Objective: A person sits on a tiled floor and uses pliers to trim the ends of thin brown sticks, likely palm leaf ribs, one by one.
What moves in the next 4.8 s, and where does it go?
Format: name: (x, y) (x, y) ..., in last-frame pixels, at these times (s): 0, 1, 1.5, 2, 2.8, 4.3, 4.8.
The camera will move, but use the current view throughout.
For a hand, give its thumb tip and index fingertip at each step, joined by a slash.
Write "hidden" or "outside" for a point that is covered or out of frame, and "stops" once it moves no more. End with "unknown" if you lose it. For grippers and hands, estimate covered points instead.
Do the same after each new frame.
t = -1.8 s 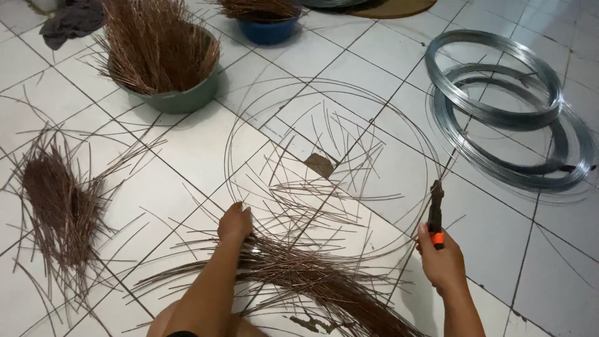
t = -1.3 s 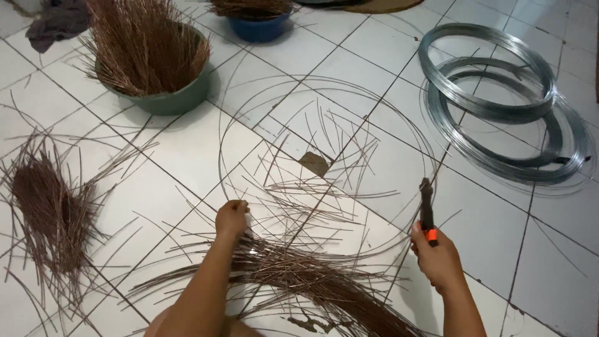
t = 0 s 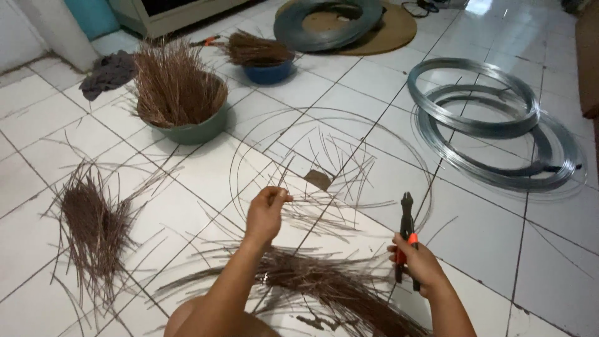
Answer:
black and orange cutting pliers: (407, 234) (481, 232) (518, 233) (523, 244) (488, 231) (448, 237) (521, 238)
left hand: (283, 193)/(285, 193) (244, 166)/(232, 165) (276, 192)/(271, 189) (300, 208)/(296, 213) (278, 181)/(274, 178) (244, 142)/(249, 134) (233, 168)/(228, 157)
right hand: (399, 236)/(392, 247) (471, 243)/(456, 215) (512, 238)/(500, 214) (501, 235)/(515, 221) (468, 226)/(479, 218) (419, 232)/(427, 233) (491, 242)/(511, 230)

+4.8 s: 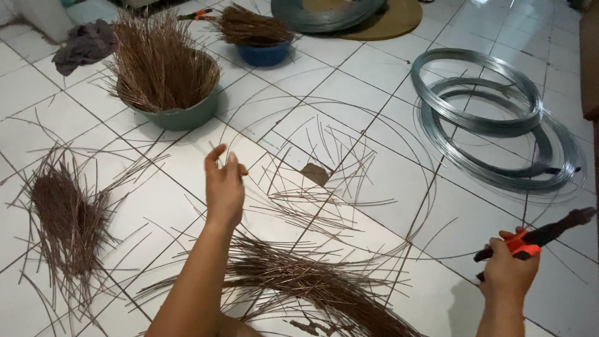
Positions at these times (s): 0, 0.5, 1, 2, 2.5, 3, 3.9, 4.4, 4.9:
black and orange cutting pliers: (529, 242) (484, 229) (514, 237) (444, 225) (441, 223) (429, 228) (437, 221) (464, 224) (418, 228)
left hand: (231, 157)/(225, 145) (249, 215)/(254, 211) (303, 219)/(306, 221) (383, 224)/(386, 231) (362, 220)/(370, 226) (374, 232)/(385, 229) (324, 230)/(302, 228) (321, 228)/(325, 224) (334, 232)/(337, 231)
right hand: (497, 244)/(518, 233) (464, 223)/(466, 223) (499, 230)/(501, 227) (421, 230)/(429, 223) (422, 235)/(427, 235) (419, 230)/(413, 217) (426, 221)/(425, 212) (459, 221)/(448, 217) (411, 227)/(404, 227)

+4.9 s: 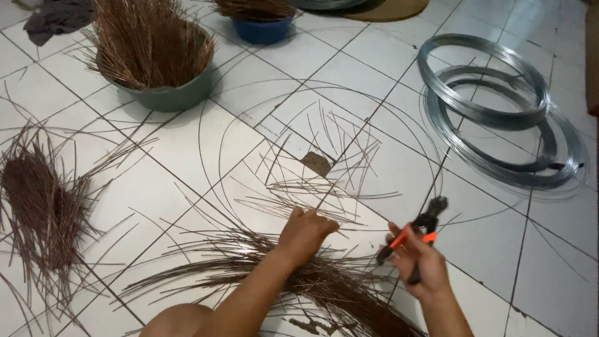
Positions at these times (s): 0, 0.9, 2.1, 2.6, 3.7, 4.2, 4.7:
black and orange cutting pliers: (418, 229) (431, 227) (391, 238) (355, 242) (346, 239) (346, 234) (324, 222)
left hand: (333, 231)/(336, 230) (325, 232)/(333, 229) (325, 215)/(326, 215) (320, 207)/(321, 210) (320, 209)/(320, 210) (320, 202)/(326, 193) (386, 192)/(388, 188)
right hand: (412, 228)/(404, 228) (418, 229)/(418, 220) (376, 250)/(378, 242) (350, 263)/(352, 264) (335, 260)/(338, 253) (343, 255)/(345, 247) (323, 271)/(331, 269)

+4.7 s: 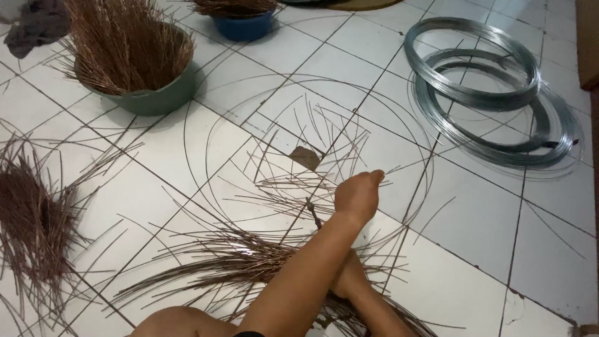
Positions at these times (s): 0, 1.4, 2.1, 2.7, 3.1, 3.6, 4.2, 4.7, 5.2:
black and orange cutting pliers: (316, 219) (310, 220) (368, 227) (351, 231) (346, 232) (334, 237) (315, 223) (311, 224) (334, 246)
left hand: (376, 184)/(379, 180) (367, 169)/(371, 171) (332, 189)/(331, 196) (321, 205)/(319, 212) (315, 205)/(317, 208) (361, 180)/(359, 184) (381, 187)/(389, 182) (376, 186)/(382, 182) (353, 185)/(356, 191)
right hand: (317, 269)/(326, 266) (333, 252)/(335, 255) (360, 244)/(362, 249) (345, 250)/(344, 256) (336, 254)/(342, 257) (331, 257)/(336, 250) (317, 271)/(327, 267) (322, 264)/(330, 270) (335, 264)/(340, 260)

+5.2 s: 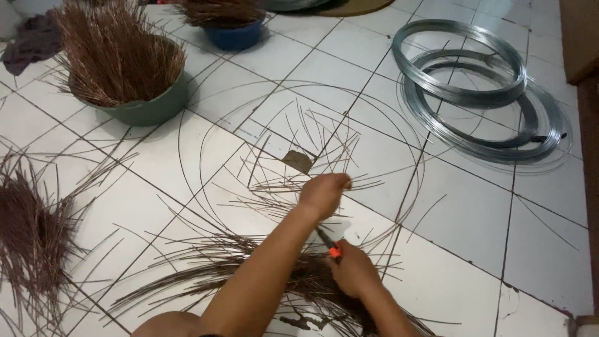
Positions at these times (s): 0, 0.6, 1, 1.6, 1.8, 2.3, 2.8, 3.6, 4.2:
black and orange cutting pliers: (328, 243) (335, 235) (335, 236) (334, 232) (331, 232) (307, 226) (308, 223) (327, 244) (347, 225)
left hand: (345, 183)/(348, 190) (301, 211)/(305, 213) (302, 215)/(304, 216) (303, 211)/(306, 211) (301, 204)/(305, 202) (357, 192)/(366, 186) (359, 188)/(370, 179) (343, 181)/(350, 182) (304, 207)/(308, 208)
right hand: (330, 261)/(335, 258) (331, 258)/(331, 260) (330, 259)/(333, 264) (328, 258)/(333, 260) (327, 258)/(333, 257) (317, 272)/(323, 273) (313, 270)/(323, 268) (338, 262)/(338, 249) (342, 245)/(343, 250)

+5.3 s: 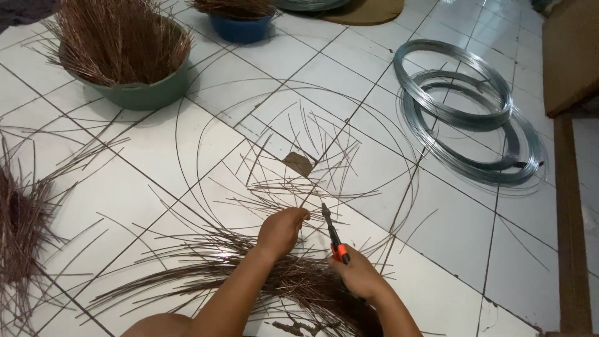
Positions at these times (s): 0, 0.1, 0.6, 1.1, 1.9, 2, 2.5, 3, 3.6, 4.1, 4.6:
black and orange cutting pliers: (335, 238) (335, 238) (330, 238) (332, 237) (330, 242) (339, 236) (370, 234) (371, 239) (369, 239) (358, 231) (351, 231)
left hand: (304, 219)/(306, 216) (303, 221)/(307, 217) (307, 218)/(310, 215) (311, 204)/(311, 202) (318, 201)/(322, 203) (313, 201)/(317, 202) (291, 225)/(292, 226) (282, 225)/(286, 229) (284, 230)/(286, 234) (314, 209)/(311, 195) (319, 214)/(326, 207)
right hand: (329, 260)/(332, 262) (331, 260)/(333, 264) (330, 267)/(334, 263) (328, 257)/(336, 264) (345, 264)/(344, 257) (340, 254)/(347, 259) (362, 246)/(359, 252) (363, 250)/(362, 256) (362, 248)/(365, 266) (353, 245)/(354, 256) (346, 245)/(347, 258)

